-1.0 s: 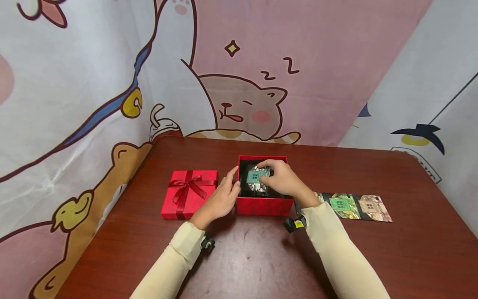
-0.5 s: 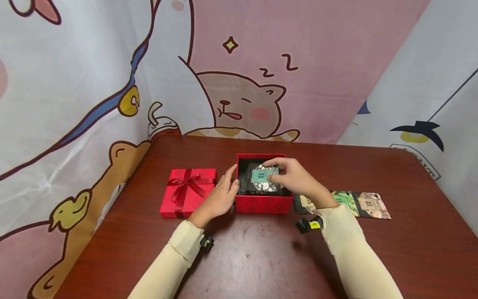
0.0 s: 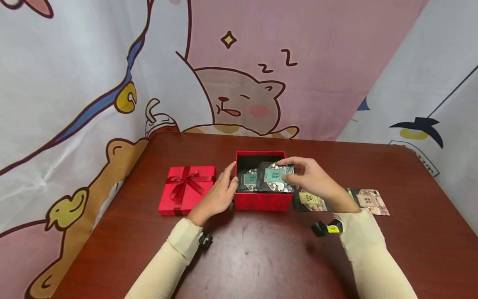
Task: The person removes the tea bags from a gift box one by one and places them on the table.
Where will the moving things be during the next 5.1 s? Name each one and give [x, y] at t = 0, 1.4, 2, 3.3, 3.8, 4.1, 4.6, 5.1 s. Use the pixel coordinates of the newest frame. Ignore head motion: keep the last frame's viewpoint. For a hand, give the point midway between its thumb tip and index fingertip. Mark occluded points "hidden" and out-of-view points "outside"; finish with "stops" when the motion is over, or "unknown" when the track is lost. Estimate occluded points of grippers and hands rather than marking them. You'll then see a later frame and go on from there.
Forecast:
teal-label tea bag: [274, 177] [314, 199] [319, 211] [316, 228] [308, 229] stops
right hand: [286, 172] [322, 192] [327, 206] [325, 218] [333, 215] [337, 212] [336, 200] [324, 190]

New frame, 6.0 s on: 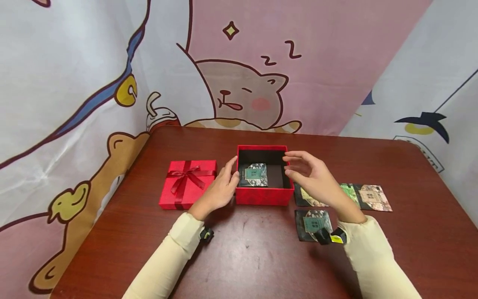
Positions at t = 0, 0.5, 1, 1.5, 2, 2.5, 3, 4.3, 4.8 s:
right hand: [291, 164] [276, 160] [265, 158] [263, 157] [263, 160] [263, 161] [262, 164] [263, 162] [258, 168]

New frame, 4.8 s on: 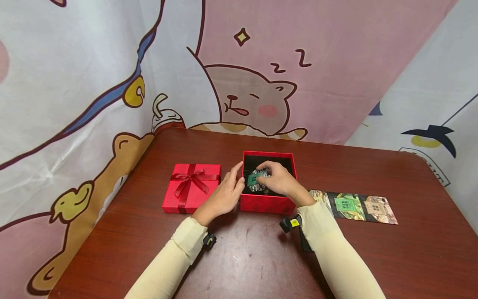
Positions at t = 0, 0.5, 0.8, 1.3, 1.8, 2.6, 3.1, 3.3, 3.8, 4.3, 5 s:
teal-label tea bag: [255, 180] [254, 179] [255, 179] [257, 176] [270, 175] [313, 189] [338, 208] [344, 212] [355, 227] [359, 237] [359, 237]
right hand: [263, 174] [263, 175] [263, 175] [267, 171] [281, 172] [328, 187] [354, 204] [359, 209] [370, 223] [374, 231] [373, 233]

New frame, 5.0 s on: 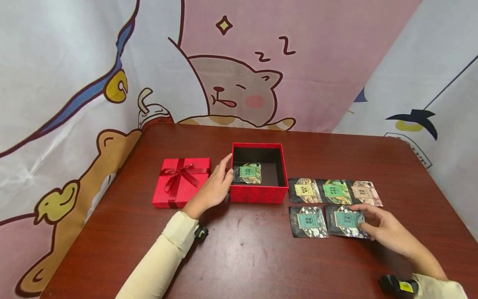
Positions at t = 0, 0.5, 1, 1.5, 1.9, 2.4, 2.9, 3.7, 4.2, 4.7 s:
right hand: [359, 216] [360, 213] [365, 213] [367, 202] [360, 189] [343, 179] [327, 175] [305, 165] [284, 157] [273, 156]

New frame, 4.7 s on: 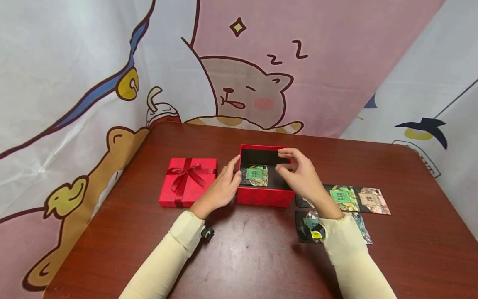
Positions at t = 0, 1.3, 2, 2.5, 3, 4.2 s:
green-label tea bag: [254, 175] [254, 175] [253, 175] [253, 175] [253, 171] [259, 166]
right hand: [282, 159] [267, 159] [266, 164] [265, 164] [262, 166] [271, 164]

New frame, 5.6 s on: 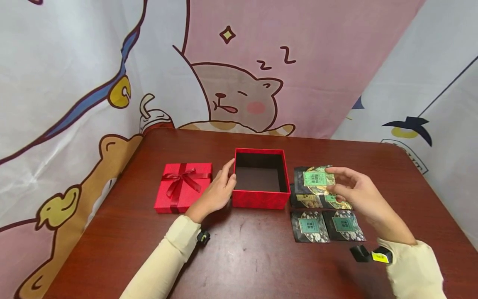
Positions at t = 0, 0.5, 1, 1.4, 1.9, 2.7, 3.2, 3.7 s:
green-label tea bag: [314, 179] [335, 190] [354, 203] [368, 214] [375, 221] [380, 226] [381, 223] [377, 226]
right hand: [333, 179] [354, 187] [370, 201] [384, 211] [393, 217] [400, 220] [401, 217] [404, 215]

